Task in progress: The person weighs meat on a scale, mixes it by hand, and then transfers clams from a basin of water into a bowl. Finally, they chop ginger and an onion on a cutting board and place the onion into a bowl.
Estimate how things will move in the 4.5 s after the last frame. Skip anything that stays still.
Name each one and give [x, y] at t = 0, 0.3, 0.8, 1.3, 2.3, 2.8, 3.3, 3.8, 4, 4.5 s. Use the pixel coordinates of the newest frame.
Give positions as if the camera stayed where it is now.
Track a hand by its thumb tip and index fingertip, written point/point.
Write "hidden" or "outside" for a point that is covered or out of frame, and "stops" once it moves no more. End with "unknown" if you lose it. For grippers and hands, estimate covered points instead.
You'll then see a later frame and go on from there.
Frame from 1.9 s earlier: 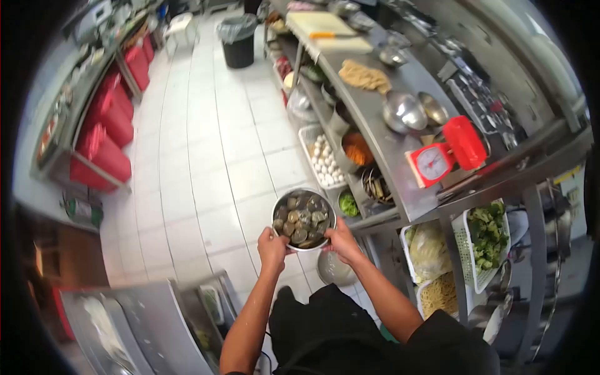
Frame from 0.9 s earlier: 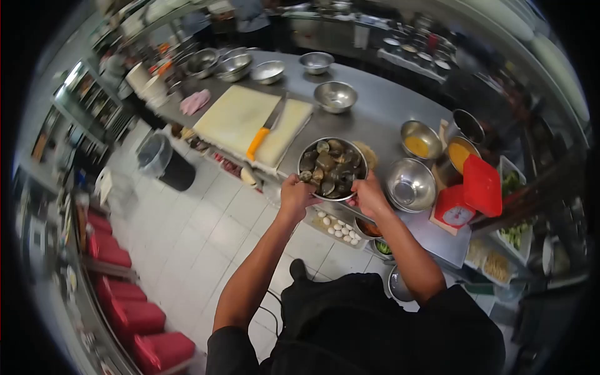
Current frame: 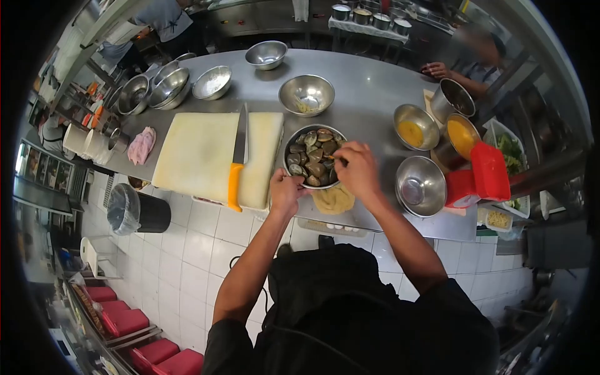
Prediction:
steel bowl of clams: [315, 157] [315, 153] [330, 128] [345, 131] [342, 133] [348, 142] [349, 145] [359, 135] [361, 133] [374, 98]
left hand: [301, 177]/[294, 175] [298, 173]/[293, 170] [306, 150]/[304, 145] [319, 147]/[317, 140] [317, 148]/[314, 143] [323, 153]/[321, 148] [325, 157]/[322, 152] [333, 147]/[330, 143] [338, 145]/[333, 140] [362, 113]/[358, 111]
right hand: [340, 162]/[338, 147] [343, 154]/[353, 144] [358, 158]/[358, 149] [368, 158]/[370, 154] [366, 159]/[368, 152] [370, 165]/[370, 160] [371, 169]/[371, 163] [380, 160]/[382, 152] [383, 157]/[386, 151] [403, 182]/[403, 174]

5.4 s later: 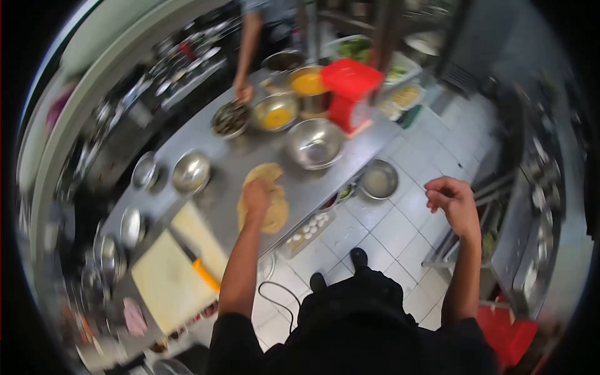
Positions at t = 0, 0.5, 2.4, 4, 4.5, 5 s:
large steel basin: [378, 179] [378, 179] [400, 169] hidden hidden hidden
left hand: [265, 189]/[262, 189] [255, 188]/[250, 181] [416, 187]/[408, 185] unknown
right hand: [429, 194]/[425, 188] [472, 209]/[471, 204] [416, 183]/[415, 182] unknown

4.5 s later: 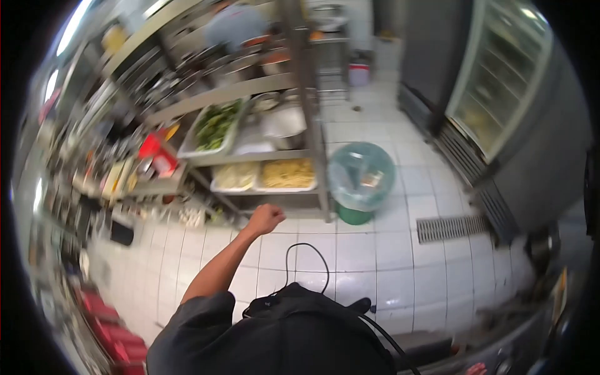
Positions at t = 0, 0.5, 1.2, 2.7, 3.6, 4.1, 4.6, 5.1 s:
handful of ginger strips: hidden hidden hidden [254, 41] [98, 174] [85, 205] [92, 189] [104, 185]
left hand: [282, 218]/[279, 217] [179, 189]/[180, 189] [229, 64]/[231, 60] [246, 37]/[249, 42] [96, 175]/[99, 173] [83, 206]/[85, 206] [90, 189]/[91, 190] [111, 181]/[113, 180]
right hand: [489, 366]/[488, 360] [318, 219]/[319, 219] [285, 225]/[288, 228] [303, 246]/[304, 251] [225, 227]/[228, 229] [129, 207]/[130, 208] [108, 185]/[112, 179] [110, 184]/[114, 178]

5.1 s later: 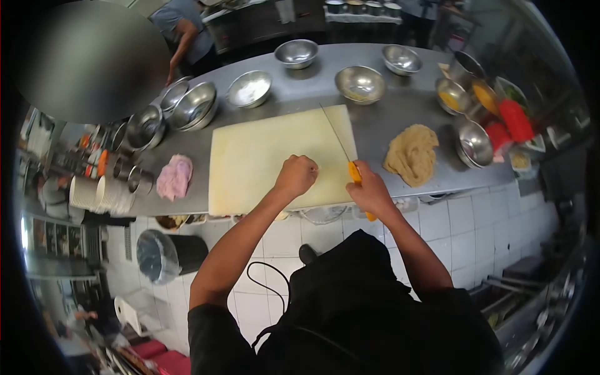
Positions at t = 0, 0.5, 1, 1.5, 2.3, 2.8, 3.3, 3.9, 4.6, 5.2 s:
knife with orange handle: [348, 159] [360, 179] [357, 179] [354, 176] [347, 199] [346, 191] [341, 193] [338, 189] [333, 193] [330, 196]
handful of ginger strips: [316, 195] [326, 170] stops
left hand: [313, 172]/[315, 170] [319, 177]/[326, 166] [323, 183]/[319, 167] [319, 184]/[317, 168] [318, 176]/[318, 170] [315, 174]/[316, 170] [316, 175]/[317, 171] [311, 174]/[313, 171] [307, 177]/[308, 172] [309, 178]/[310, 175]
right hand: [353, 184]/[356, 164] [370, 213]/[373, 191] [369, 214]/[371, 187] [361, 213]/[364, 192] [355, 240]/[360, 211] [349, 231]/[354, 201] [345, 226]/[346, 197] [340, 223]/[341, 194] [338, 231]/[338, 201] [335, 231]/[334, 202]

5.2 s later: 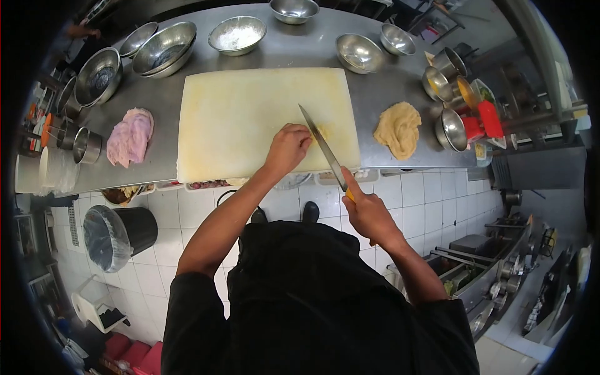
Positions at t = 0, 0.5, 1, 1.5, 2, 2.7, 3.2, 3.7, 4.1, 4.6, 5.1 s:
yellow cloth: [398, 129] [398, 129] [398, 129] [398, 129] [398, 129] [398, 129] [398, 129] [398, 129] [405, 126] [405, 131] [293, 59]
knife with orange handle: [332, 161] [330, 162] [329, 161] [329, 159] [336, 168] [347, 167] [349, 172] [431, 178] [415, 164] [439, 202] [431, 217]
left hand: [308, 140]/[310, 136] [304, 143]/[306, 140] [301, 145]/[300, 140] [299, 145]/[301, 143] [296, 149]/[296, 148] [268, 144]/[271, 135] [252, 133]/[252, 129] [388, 146]/[386, 139] [408, 144]/[408, 141] [408, 132]/[414, 123] [296, 62]/[301, 50]
right hand: [347, 200]/[346, 168] [346, 203]/[346, 170] [345, 203]/[346, 169] [344, 199]/[344, 165] [356, 212]/[357, 179] [365, 213]/[371, 200] [361, 214]/[368, 200] [427, 208]/[427, 198] [407, 191]/[414, 171] [433, 240]/[439, 223] [416, 252]/[428, 234]

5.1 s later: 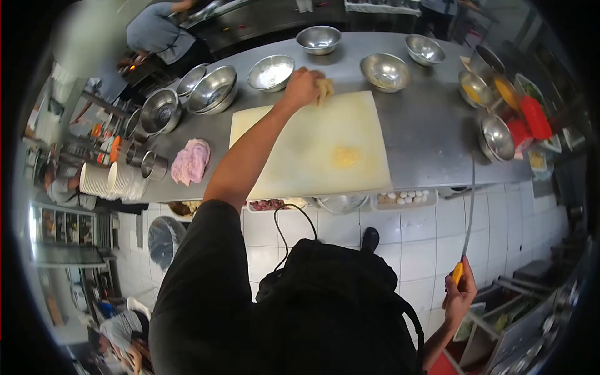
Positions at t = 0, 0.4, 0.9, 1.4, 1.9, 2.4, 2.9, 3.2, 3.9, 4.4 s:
yellow cloth: [322, 89] [313, 110] [247, 207] [258, 130] [294, 152] [255, 207] [219, 160] stops
knife with orange handle: [467, 239] [396, 271] [355, 251] [361, 240] [384, 254] [386, 239] [334, 210] [298, 199] [229, 231] [222, 253]
left hand: [319, 92]/[322, 80] [313, 126]/[317, 114] [229, 217]/[240, 212] [256, 148]/[253, 131] [291, 169]/[301, 157] [239, 219]/[245, 204] [192, 218]/[196, 211] [213, 243]/[215, 242] [200, 255]/[202, 255] [195, 236]/[195, 234]
right hand: [448, 280]/[462, 259] [366, 315]/[385, 297] [340, 303]/[351, 281] [354, 297]/[363, 275] [373, 302]/[384, 281] [379, 275]/[388, 254] [335, 248]/[341, 231] [299, 231]/[306, 219] [238, 254]/[235, 241] [220, 264]/[225, 257]

